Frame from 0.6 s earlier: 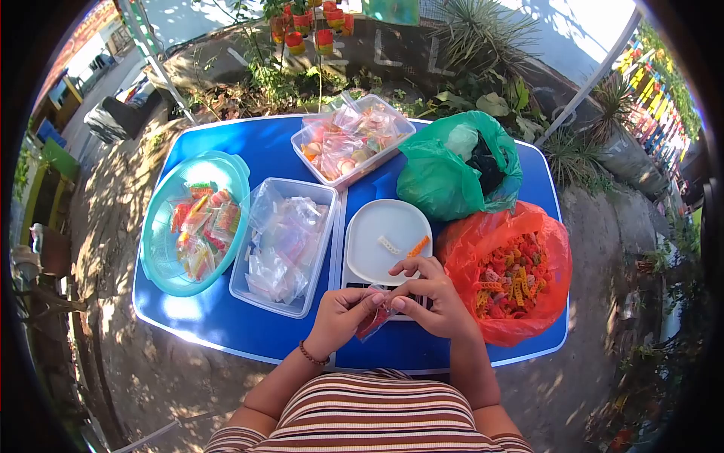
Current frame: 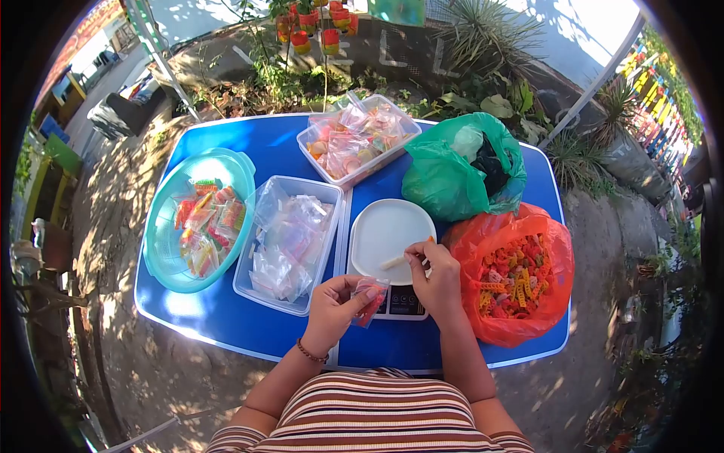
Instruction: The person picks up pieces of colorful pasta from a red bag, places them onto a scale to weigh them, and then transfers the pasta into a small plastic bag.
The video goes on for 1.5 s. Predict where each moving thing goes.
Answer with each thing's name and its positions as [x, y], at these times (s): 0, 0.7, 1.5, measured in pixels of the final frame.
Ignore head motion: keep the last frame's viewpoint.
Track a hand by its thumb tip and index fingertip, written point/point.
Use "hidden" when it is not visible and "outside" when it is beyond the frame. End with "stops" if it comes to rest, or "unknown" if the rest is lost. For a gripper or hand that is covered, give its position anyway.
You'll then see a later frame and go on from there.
small clear plastic bag with red pasta: [369, 302] [371, 302] [381, 314]
white pasta piece: [394, 263] [392, 280] hidden
left hand: [370, 290]/[373, 285] [378, 294]/[376, 285] [378, 297]/[386, 298]
right hand: [409, 262]/[406, 252] [405, 277]/[402, 264] [398, 295]/[397, 287]

